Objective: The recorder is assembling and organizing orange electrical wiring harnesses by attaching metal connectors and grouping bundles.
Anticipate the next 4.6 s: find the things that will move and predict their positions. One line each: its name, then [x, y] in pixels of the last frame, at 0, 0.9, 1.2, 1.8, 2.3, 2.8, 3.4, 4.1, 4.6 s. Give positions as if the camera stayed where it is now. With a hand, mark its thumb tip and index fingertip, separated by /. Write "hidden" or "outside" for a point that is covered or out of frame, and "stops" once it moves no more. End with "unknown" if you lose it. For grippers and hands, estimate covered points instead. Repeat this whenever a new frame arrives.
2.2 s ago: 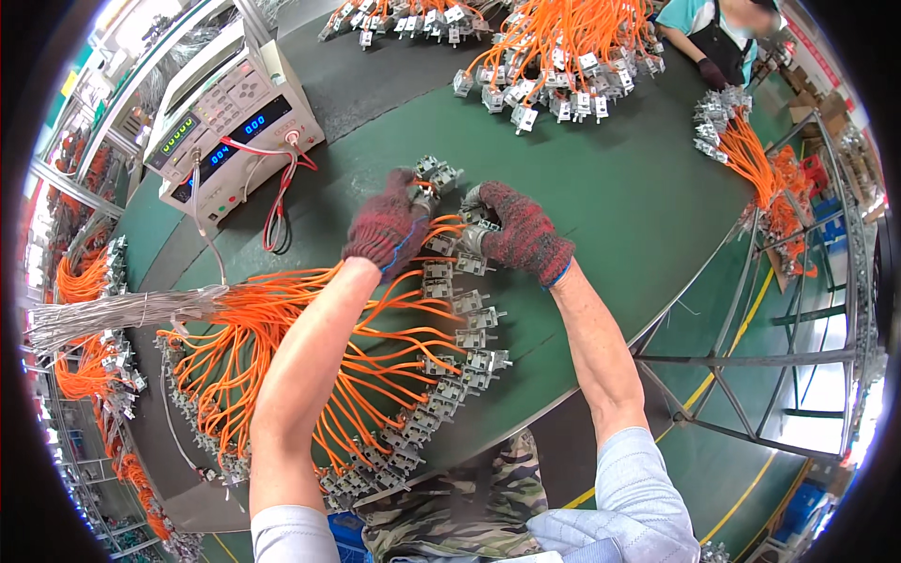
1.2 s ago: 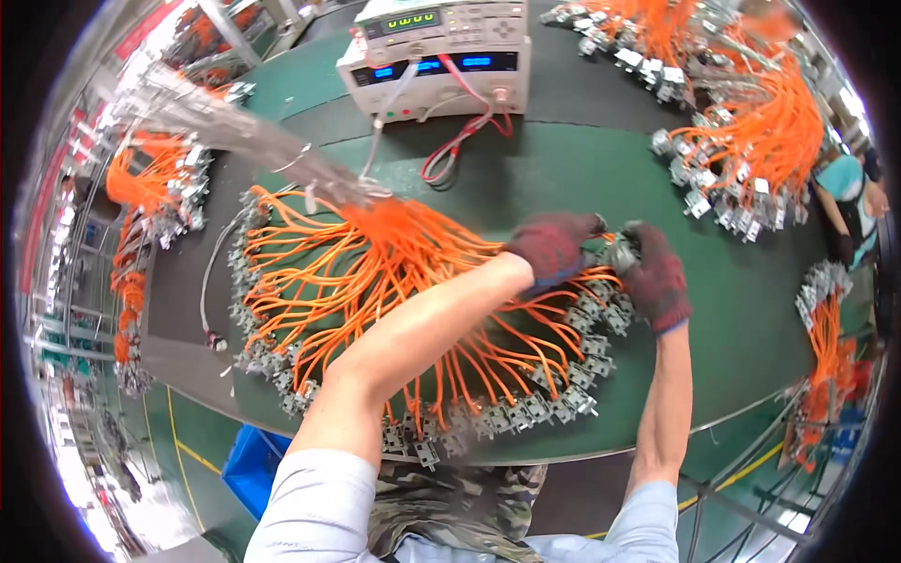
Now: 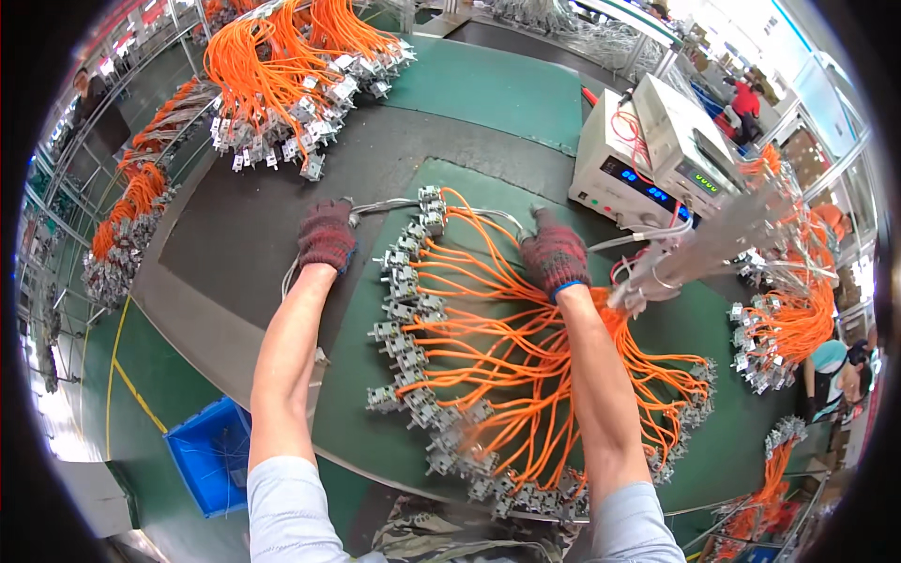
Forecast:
test probe plug with grey cable: hidden [306, 341] [276, 403] outside [625, 560] [774, 436] [820, 363] [733, 362] [729, 358]
left hand: [352, 219]/[345, 207] [301, 168]/[294, 153] [185, 252]/[185, 208] [443, 424]/[370, 268] [672, 448]/[699, 416] [672, 391]/[687, 366] [691, 366]/[688, 345] [690, 380]/[686, 360] [688, 380]/[685, 359]
right hand: [530, 234]/[536, 214] [533, 184]/[535, 172] [495, 248]/[492, 216] outside/[491, 542] [597, 554]/[600, 537] [762, 424]/[764, 408] [782, 314]/[789, 302] [719, 343]/[721, 335] [714, 339]/[715, 333]

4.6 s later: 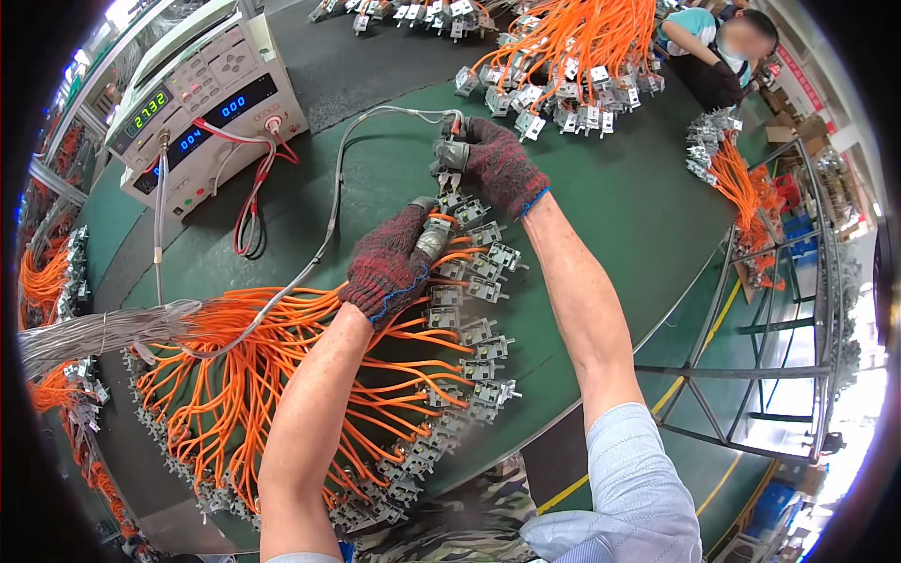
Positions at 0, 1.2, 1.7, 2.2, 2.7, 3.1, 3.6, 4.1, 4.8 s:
test probe plug with grey cable: [452, 160] [439, 255] [484, 207] [482, 160] [465, 162] [460, 164] [404, 186] [448, 191] [469, 162]
left hand: [442, 234]/[427, 207] [440, 291]/[449, 261] [464, 247]/[445, 214] [409, 240]/[395, 212] [404, 243]/[390, 215] [405, 245]/[390, 216] [414, 248]/[401, 216] [431, 244]/[417, 220] [413, 248]/[399, 216]
right hand: [441, 148]/[445, 137] [463, 234]/[441, 184] [476, 201]/[490, 175] [483, 143]/[480, 117] [457, 160]/[456, 132] [457, 164]/[453, 139] [411, 198]/[402, 174] [430, 196]/[417, 170] [464, 156]/[456, 137]

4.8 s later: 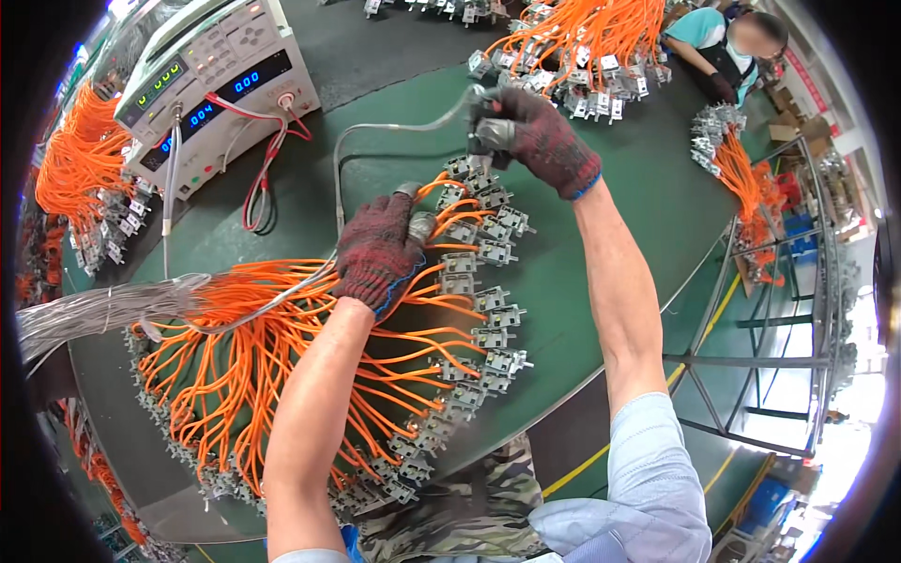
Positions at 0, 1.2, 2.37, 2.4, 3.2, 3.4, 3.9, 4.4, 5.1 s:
test probe plug with grey cable: [483, 138] [536, 188] [529, 197] [529, 198] [489, 201] [486, 203] [486, 196] [517, 209] [479, 223]
right hand: [479, 131]/[470, 113] [542, 172]/[548, 175] [525, 190]/[541, 191] [525, 190]/[540, 190] [483, 200]/[499, 196] [480, 201]/[500, 198] [480, 197]/[495, 189] [513, 209]/[526, 201] [476, 228]/[476, 204]

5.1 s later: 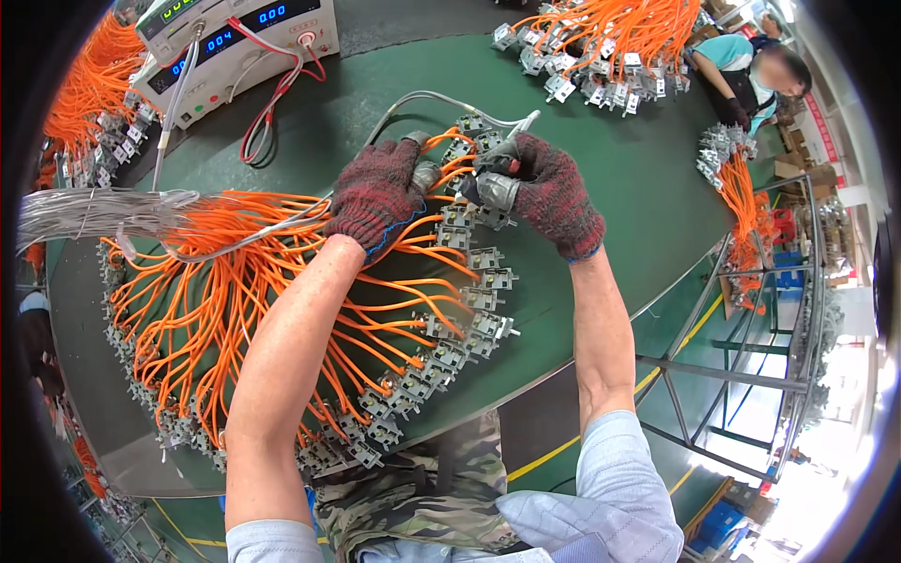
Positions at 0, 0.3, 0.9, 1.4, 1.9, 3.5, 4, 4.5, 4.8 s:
test probe plug with grey cable: [484, 183] [477, 176] [479, 200] [502, 223] [519, 235] [508, 258] [512, 273] [504, 285] [501, 280]
left hand: [427, 172]/[416, 142] [428, 172]/[417, 141] [432, 169]/[420, 141] [426, 169]/[413, 140] [425, 167]/[413, 137] [392, 278]/[374, 218] [394, 275]/[374, 213] stops
right hand: [481, 187]/[484, 164] [478, 182]/[478, 164] [481, 204]/[482, 183] [511, 225]/[505, 199] [525, 234]/[523, 210] [500, 262]/[509, 239] [502, 280]/[519, 262] [500, 290]/[497, 267] [494, 286]/[494, 261]

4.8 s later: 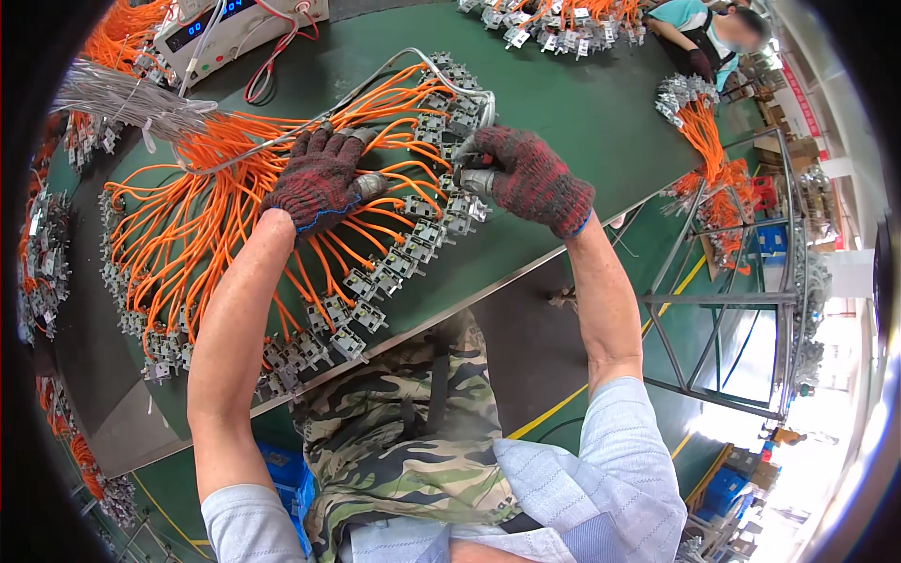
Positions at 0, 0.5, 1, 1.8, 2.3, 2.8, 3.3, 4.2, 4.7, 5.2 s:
test probe plug with grey cable: [472, 172] [488, 198] [484, 202] [453, 185] [460, 206] [470, 210] [474, 215] [474, 222] [493, 222] [500, 216]
left hand: [381, 181]/[362, 131] [382, 181]/[362, 132] [381, 181]/[360, 134] [382, 182]/[362, 133] [388, 178]/[367, 129] [402, 184]/[373, 132] [148, 228]/[127, 200] [143, 242]/[114, 229] [126, 202]/[108, 191] [128, 215]/[117, 187]
right hand: [466, 177]/[464, 156] [485, 197]/[489, 182] [482, 203]/[484, 185] [463, 191]/[457, 167] [457, 208]/[464, 192] [458, 210]/[462, 196] [472, 216]/[472, 192] [475, 220]/[477, 204] [501, 212]/[502, 194] [503, 208]/[504, 193]

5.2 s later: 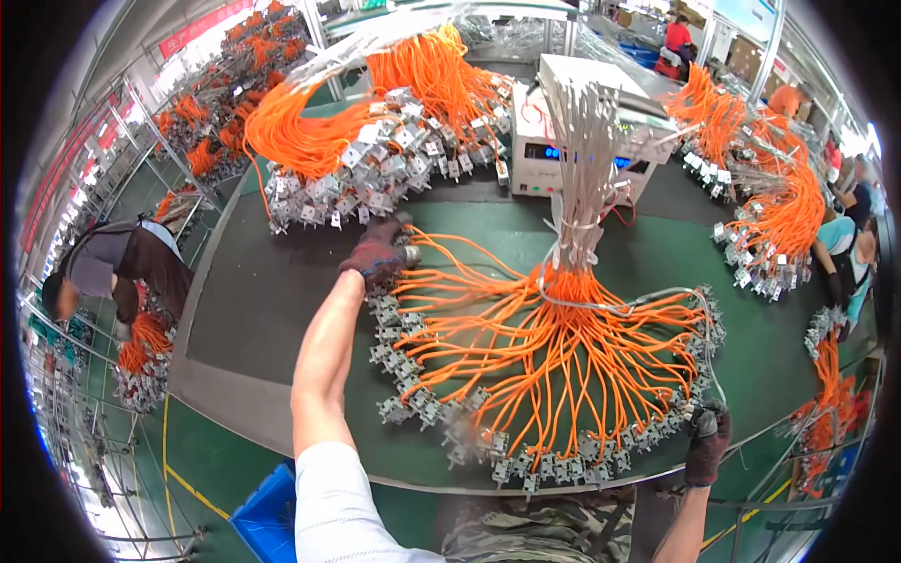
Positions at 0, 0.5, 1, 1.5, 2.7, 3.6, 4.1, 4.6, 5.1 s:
fanned orange wire harness bundle with metal connectors: [556, 331] [561, 330] [549, 333] [580, 336] stops
test probe plug with grey cable: [703, 419] [703, 420] [710, 396] [715, 373] hidden hidden hidden hidden [753, 359]
tied orange wire harness bundle with metal connectors: [321, 141] [321, 141] [321, 141] [321, 141] [318, 140] [344, 202] [379, 137] [394, 122] [394, 122]
left hand: [414, 256]/[406, 220] [417, 252]/[415, 233] [416, 261]/[410, 242] [413, 279]/[408, 257] [361, 359]/[332, 336] [374, 257]/[358, 228] [390, 186]/[383, 163] [424, 283]/[390, 241] [516, 361]/[510, 317]
right hand: [709, 415]/[709, 404] [712, 413]/[711, 407] [716, 389]/[717, 381] [716, 365]/[720, 350] [335, 70]/[327, 73] [346, 41]/[330, 57] [412, 49]/[398, 58] [393, 276]/[391, 247] [682, 403]/[675, 388]

